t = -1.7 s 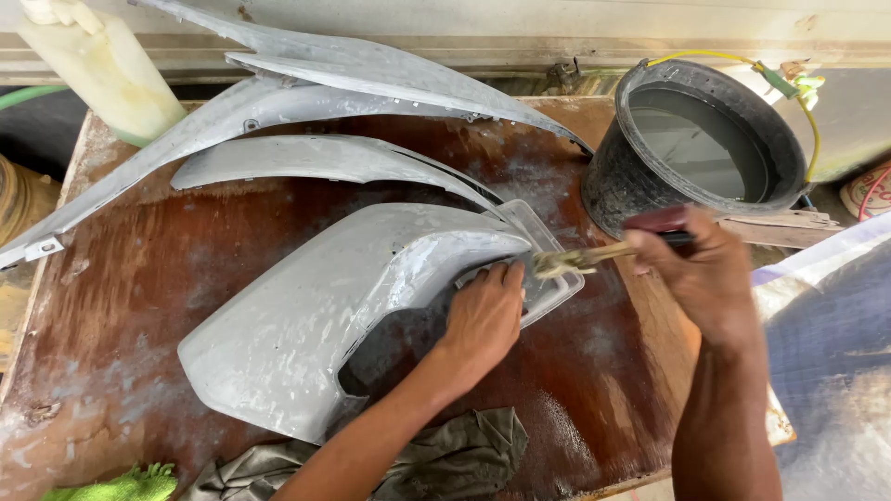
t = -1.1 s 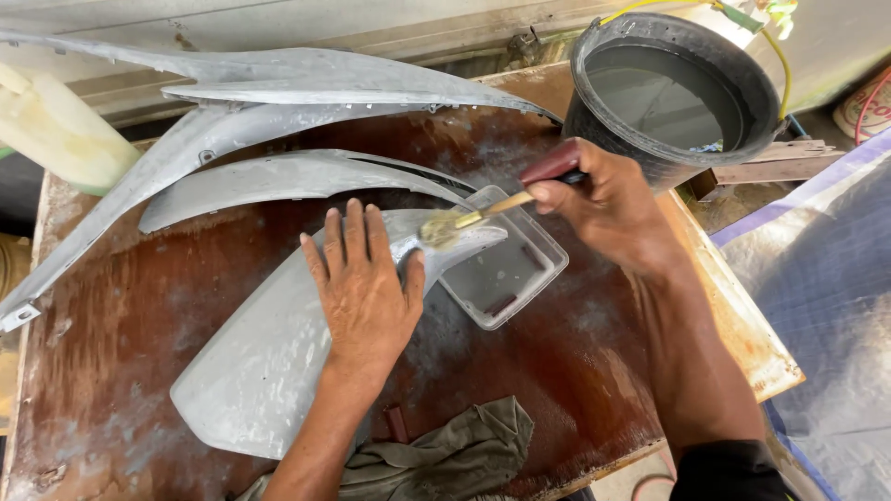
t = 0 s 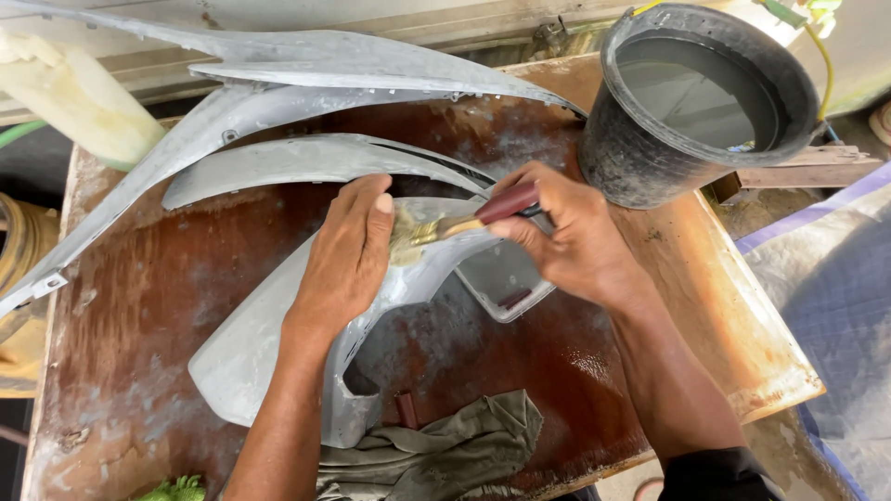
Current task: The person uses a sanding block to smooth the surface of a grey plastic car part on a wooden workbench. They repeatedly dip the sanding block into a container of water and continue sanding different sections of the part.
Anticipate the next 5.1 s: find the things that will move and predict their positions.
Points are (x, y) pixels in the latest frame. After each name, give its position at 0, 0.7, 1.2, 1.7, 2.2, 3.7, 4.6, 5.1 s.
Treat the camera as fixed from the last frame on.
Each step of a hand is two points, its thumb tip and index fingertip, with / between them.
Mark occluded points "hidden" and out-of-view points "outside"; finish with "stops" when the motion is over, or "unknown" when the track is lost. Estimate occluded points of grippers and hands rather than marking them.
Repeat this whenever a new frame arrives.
grey V-shaped plastic fairing panel: (331, 156) (324, 154) (326, 155) (314, 163) (318, 162) (306, 173) (397, 212) (374, 217)
wooden-handled paintbrush: (466, 225) (545, 209) (534, 245) (535, 279) stops
maroon sanding block: (508, 202) (571, 219) (568, 216) (518, 187) (464, 156) (396, 158) (472, 255) (434, 279)
left hand: (380, 202)/(389, 182) (461, 225)/(441, 191) (475, 244)/(465, 198) (478, 284)/(464, 245) (458, 324)/(443, 277) (340, 336)/(341, 272) (292, 344)/(283, 305) (190, 328)/(178, 290)
right hand: (489, 226)/(490, 213) (555, 244)/(559, 237) (559, 235)/(563, 229) (566, 220)/(585, 237) (460, 173)/(453, 155) (404, 199)/(391, 174) (466, 306)/(429, 269) (436, 285)/(433, 298)

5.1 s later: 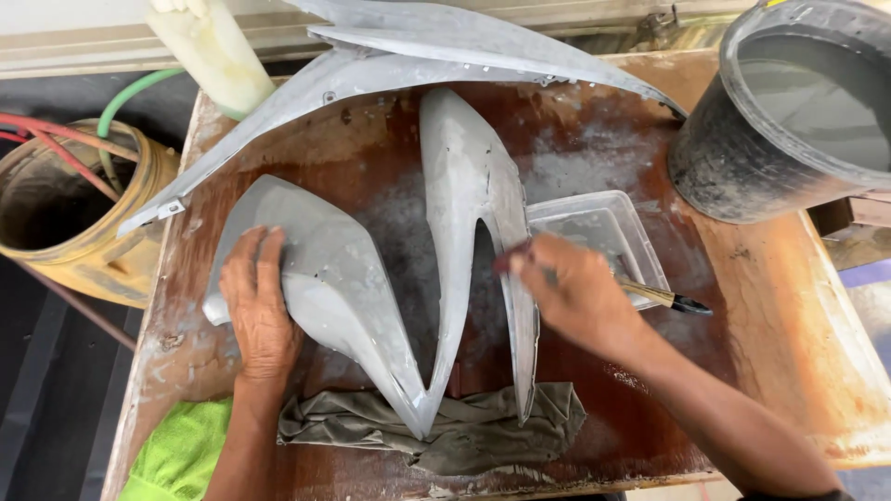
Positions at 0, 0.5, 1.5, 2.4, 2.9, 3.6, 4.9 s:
grey V-shaped plastic fairing panel: (462, 188) (466, 186) (459, 191) (464, 205) (432, 208) (453, 222) (472, 221)
maroon sanding block: (512, 257) (535, 179) (531, 165) (535, 168) (521, 157) (545, 139) (621, 164)
clear plastic water container: (596, 248) (596, 248) (596, 248) (596, 248) (596, 248) (596, 248) (624, 237)
left hand: (290, 264)/(285, 230) (263, 355)/(248, 336) (387, 418)/(381, 365) (349, 410)/(328, 336) (267, 366)/(268, 306) (276, 345)/(271, 267) (471, 228)/(440, 190)
right hand: (514, 264)/(508, 276) (506, 203)/(531, 193) (512, 166)/(541, 169) (540, 194)/(542, 195) (507, 188)/(529, 158) (544, 167)/(534, 140) (641, 175)/(636, 183)

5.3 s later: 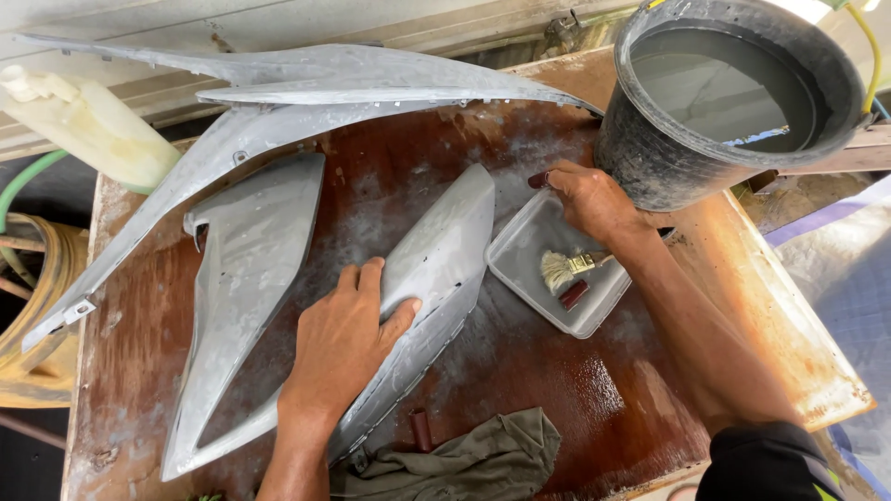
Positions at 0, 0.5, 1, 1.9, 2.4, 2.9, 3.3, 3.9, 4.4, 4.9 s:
grey V-shaped plastic fairing panel: (422, 276) (417, 284) (410, 295) (401, 292) (400, 286) (402, 292) (396, 295) (398, 295) (396, 300) (388, 300)
maroon sanding block: (539, 180) (533, 244) (526, 238) (387, 312) (391, 301) (407, 273) (405, 268) (414, 249) (397, 264) (374, 261)
clear plastic water container: (564, 260) (549, 272) stops
left hand: (414, 304)/(377, 268) (411, 285)/(374, 267) (404, 336)/(345, 296) (419, 348)/(354, 331) (426, 343)/(357, 334) (418, 338)/(362, 334) (418, 343)/(362, 336) (416, 345)/(357, 339) (395, 345)/(347, 354) (391, 346)/(345, 358)
right hand: (550, 185)/(549, 194) (531, 264)/(544, 262) (520, 255)/(515, 248) (395, 339)/(375, 311) (399, 322)/(383, 303) (416, 292)/(399, 279) (407, 287)/(398, 282) (413, 266)/(410, 267) (398, 285)/(395, 281) (377, 259)/(404, 272)

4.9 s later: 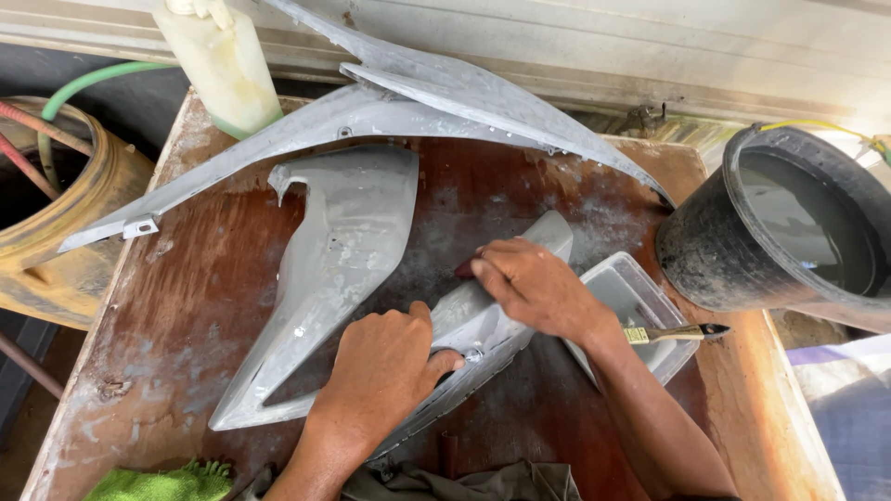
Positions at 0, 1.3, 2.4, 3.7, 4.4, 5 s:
maroon sanding block: (469, 267) (454, 280) (510, 235) (540, 225) (528, 260) (530, 287)
left hand: (462, 355)/(411, 353) (457, 358)/(427, 296) stops
right hand: (477, 266)/(493, 287) (468, 279)/(473, 292) (520, 232)/(505, 240) (550, 233)/(535, 236) (532, 278)/(516, 267) (527, 309)/(519, 287)

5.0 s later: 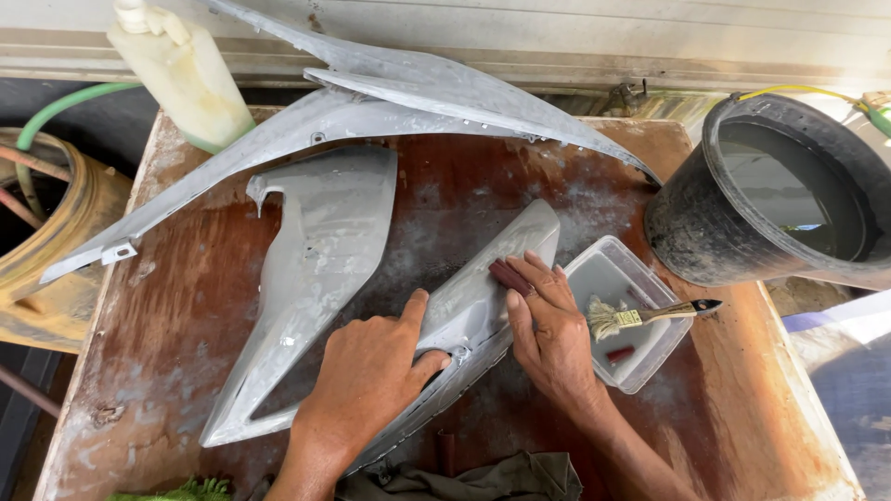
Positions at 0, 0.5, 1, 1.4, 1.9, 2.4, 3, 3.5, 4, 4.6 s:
grey V-shaped plastic fairing panel: (462, 306) (469, 305) (464, 303) (462, 310) (453, 318) (441, 329) (436, 324) (434, 325) (451, 312) (455, 312)
maroon sanding block: (510, 277) (528, 264) (516, 272) (507, 275) (493, 290) (458, 321) (450, 286) (449, 283) (481, 265) (507, 264)
left hand: (444, 354)/(412, 297) (438, 355)/(406, 297) (442, 357)/(404, 300) (444, 357)/(400, 311) (425, 368)/(365, 387) (409, 384)/(359, 397) (403, 385)/(359, 396) (401, 387)/(359, 396) (401, 382)/(358, 389) (401, 380)/(357, 392)
right hand: (507, 298)/(499, 278) (523, 287)/(522, 261) (515, 293)/(507, 272) (506, 294)/(500, 277) (496, 306)/(478, 293) (454, 341)/(439, 331) (453, 305)/(443, 298) (454, 299)/(442, 296) (486, 278)/(470, 270) (503, 285)/(494, 264)

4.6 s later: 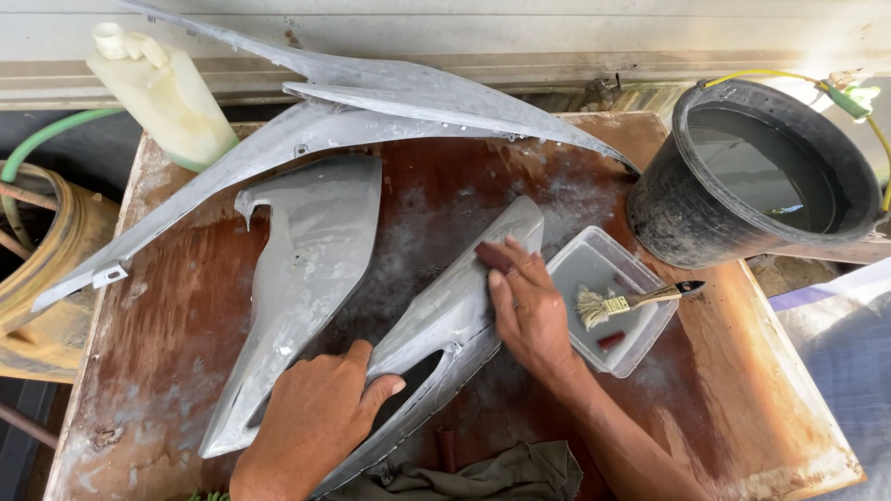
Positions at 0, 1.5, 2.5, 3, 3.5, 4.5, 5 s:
grey V-shaped plastic fairing panel: (448, 306) (467, 283) (460, 293) (460, 293) (470, 292) (457, 304) (452, 300)
maroon sanding block: (494, 256) (507, 247) (584, 255) (575, 268) (521, 284) (476, 325) (476, 300)
left hand: (399, 374)/(358, 388) (469, 312)/(432, 263) (584, 325)/(569, 283) (587, 317)/(555, 296) (449, 290)/(444, 263) (435, 313)/(430, 283) (454, 323)/(420, 280)
right hand: (492, 277)/(482, 257) (501, 270)/(494, 256) (585, 265)/(589, 278) (569, 288)/(583, 291) (512, 315)/(516, 287) (468, 370)/(464, 306) (473, 341)/(466, 291)

